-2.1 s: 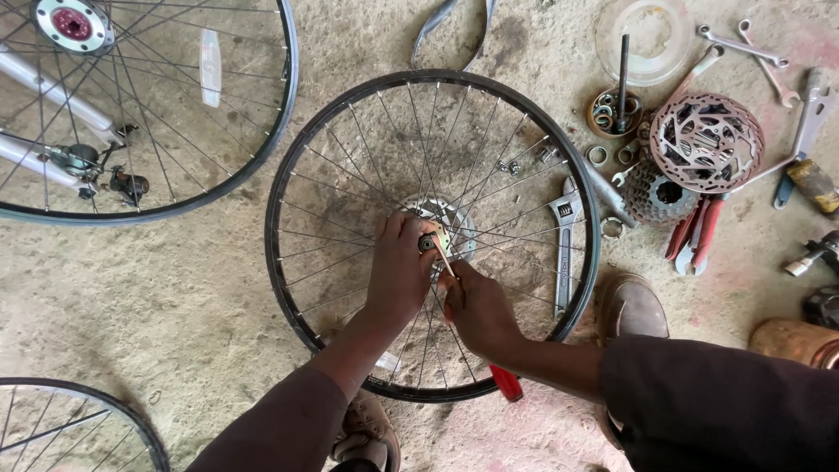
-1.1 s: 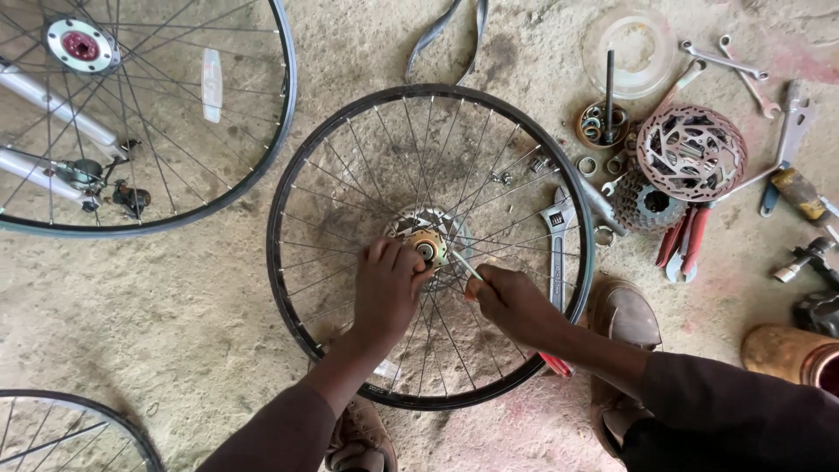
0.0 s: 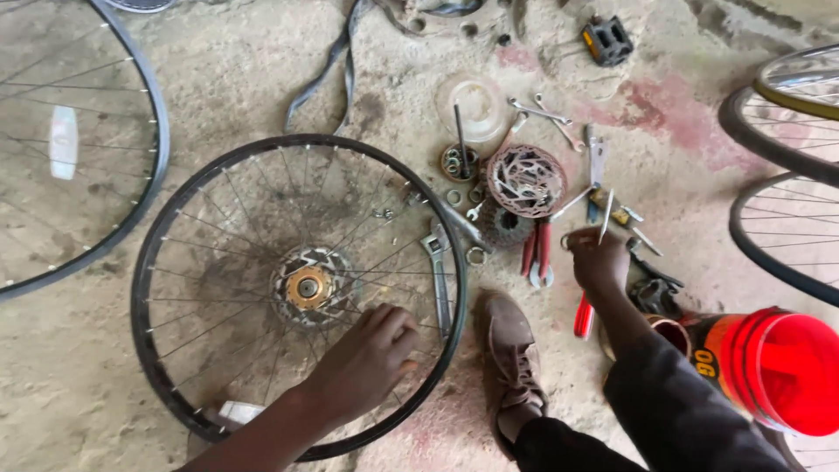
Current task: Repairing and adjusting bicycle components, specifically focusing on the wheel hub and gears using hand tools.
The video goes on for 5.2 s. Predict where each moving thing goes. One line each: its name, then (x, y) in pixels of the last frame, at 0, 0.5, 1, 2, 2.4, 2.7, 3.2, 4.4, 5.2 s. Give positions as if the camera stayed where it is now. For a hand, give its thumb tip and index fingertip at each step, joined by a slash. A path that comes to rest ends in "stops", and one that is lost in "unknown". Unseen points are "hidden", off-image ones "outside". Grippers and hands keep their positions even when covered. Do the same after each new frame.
red-handled screwdriver: (593, 269) (597, 291) (593, 285) (583, 270) stops
small metal hub ring: (568, 243) (547, 273) stops
left hand: (415, 363)/(411, 345) (400, 364)/(394, 354) (274, 328)/(266, 306) (309, 287)/(289, 281) (314, 282)/(295, 268) (308, 291)/(305, 278) (317, 284)/(301, 269) (297, 301)/(268, 290) (300, 300)/(283, 276)
right hand: (578, 247)/(571, 243) (588, 258)/(593, 268) (524, 249)/(537, 233) (443, 237)/(443, 249) (446, 237)/(443, 250) (446, 237)/(443, 251) (449, 238)/(444, 249) (449, 229)/(463, 217) (431, 213)/(433, 212)

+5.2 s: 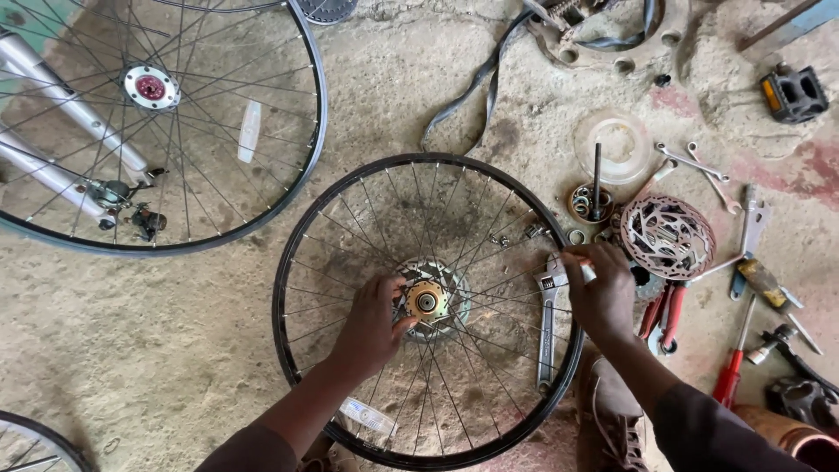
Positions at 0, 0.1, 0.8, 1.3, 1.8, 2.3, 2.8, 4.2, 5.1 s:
black wheel with gold hub and disc rotor: (427, 305) (426, 306) (339, 295) (347, 297) (385, 301) (374, 299) (365, 306) (350, 339) (350, 339)
black wheel with black hub: (29, 451) (29, 451) (29, 451) (29, 451) (29, 451) (29, 451) (29, 451) (29, 451) outside
left hand: (415, 315)/(403, 288) (414, 318)/(409, 287) (283, 271)/(301, 288) (302, 277)/(315, 302) (371, 281)/(358, 308) (360, 285)/(352, 289) (338, 338)/(317, 299) outside outside
right hand: (564, 256)/(566, 256) (554, 262)/(553, 258) (526, 266)/(515, 257) (529, 281)/(500, 253) (579, 257)/(581, 248) (542, 301)/(538, 290) (541, 297)/(536, 293) (323, 370)/(324, 368) outside

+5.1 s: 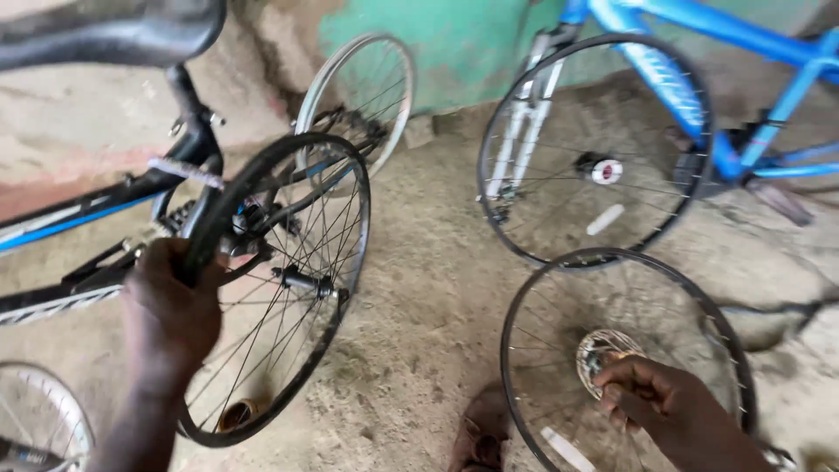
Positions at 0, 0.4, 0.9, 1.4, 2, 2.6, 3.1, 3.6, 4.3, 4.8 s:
black wheel with black hub: (275, 285) (460, 206) (808, 222) outside outside outside outside (831, 376) (723, 314) (695, 355)
left hand: (217, 261)/(199, 259) (432, 187)/(416, 193) outside outside (831, 177)/(803, 219) (761, 183)/(754, 232) outside/(836, 211) outside outside outside
right hand: (615, 397)/(602, 388) outside/(818, 455) outside outside outside outside outside outside outside outside

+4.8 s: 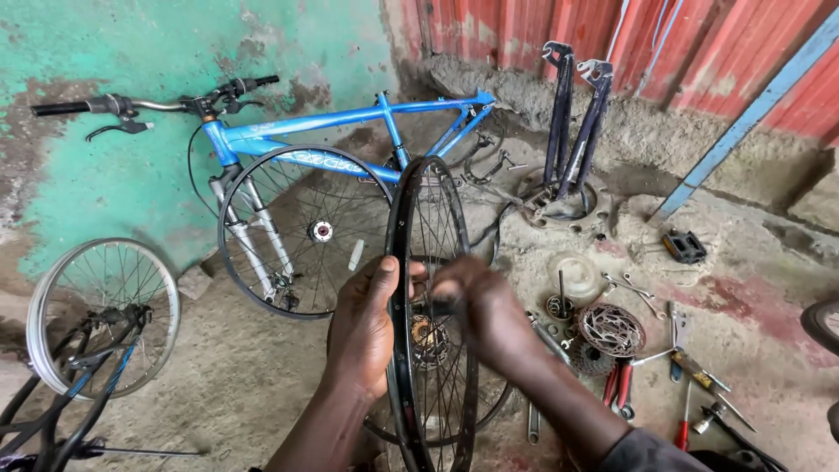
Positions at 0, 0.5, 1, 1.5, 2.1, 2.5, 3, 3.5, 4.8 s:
black wheel with black hub: (430, 321) (456, 341) (513, 390) (559, 360) (560, 353) (559, 351) (555, 334) (547, 331) (462, 341)
left hand: (391, 264)/(416, 272) (427, 284)/(454, 279) (491, 305)/(519, 336) (561, 289)/(582, 321) (583, 307)/(609, 307) (589, 304)/(611, 303) (610, 302)/(617, 297) (613, 301)/(617, 294) (501, 205)/(503, 218)
right hand: (446, 277)/(449, 298) (462, 292)/(463, 300) (527, 310)/(517, 310) (614, 294)/(598, 284) (599, 302)/(602, 299) (600, 307)/(601, 305) (616, 290)/(609, 284) (624, 291)/(618, 281) (534, 187)/(513, 180)

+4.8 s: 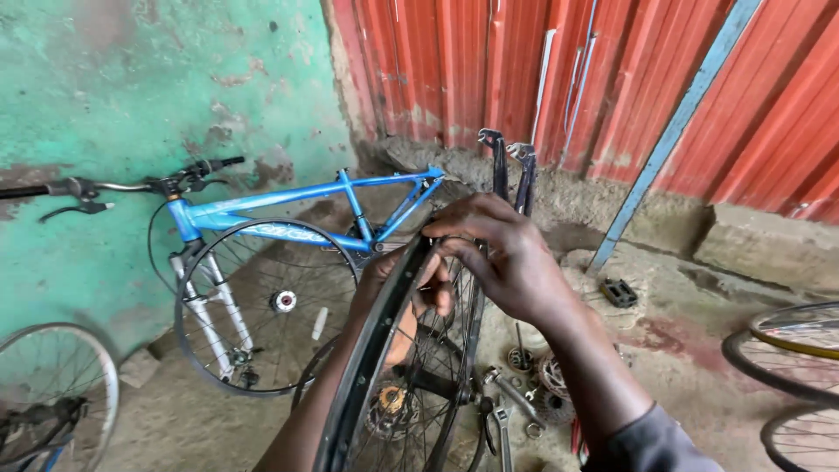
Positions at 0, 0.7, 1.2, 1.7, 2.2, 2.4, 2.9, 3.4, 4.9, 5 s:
black wheel with black hub: (406, 374) (429, 378) (429, 382) (428, 380) (441, 371) (442, 365) (461, 382) (469, 384) stops
left hand: (434, 260)/(436, 270) (414, 271)/(413, 277) (414, 272)/(422, 266) (415, 277)/(418, 276) (427, 278)/(433, 280) (434, 288)/(436, 282) (456, 314)/(462, 310) (467, 318)/(477, 314) (466, 318)/(472, 319) (463, 319)/(483, 316)
right hand: (452, 244)/(437, 240) (422, 249)/(414, 251) (423, 248)/(419, 252) (421, 251)/(417, 253) (435, 264)/(428, 268) (424, 308)/(430, 284) (450, 342)/(453, 305) (466, 349)/(463, 312) (460, 353)/(477, 301) (462, 351)/(477, 300)

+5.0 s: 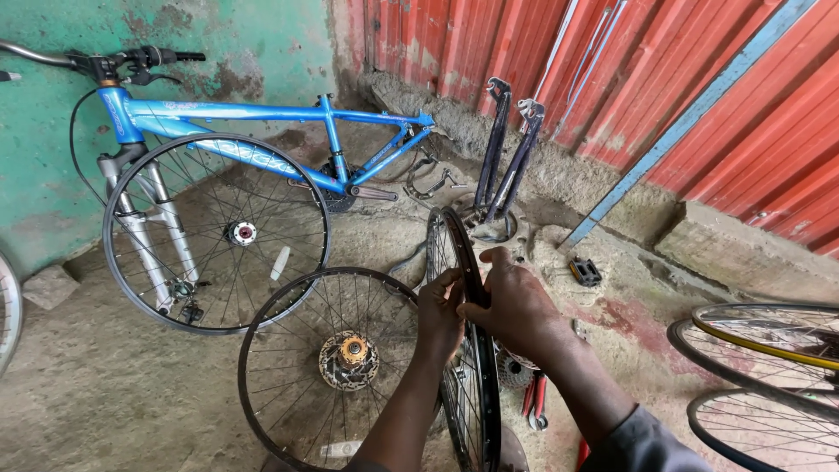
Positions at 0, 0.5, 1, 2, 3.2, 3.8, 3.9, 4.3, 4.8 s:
black wheel with black hub: (463, 347) (464, 350) (467, 348) (424, 268) (414, 222) (431, 226) (427, 237) (418, 241) (397, 221)
left hand: (462, 279)/(484, 278) (470, 281)/(479, 282) (467, 278)/(474, 284) (375, 223)/(375, 227) (237, 263)/(244, 239) (246, 233)/(234, 234) (244, 217)/(237, 227) (239, 209)/(237, 266) (290, 237)/(278, 269)
right hand: (464, 312)/(484, 261) (464, 314)/(483, 264) (463, 313)/(484, 265) (484, 260)/(496, 260) (466, 244)/(462, 267) (466, 249)/(476, 268) (452, 257)/(468, 274) (448, 265)/(459, 281) (412, 252)/(455, 185)

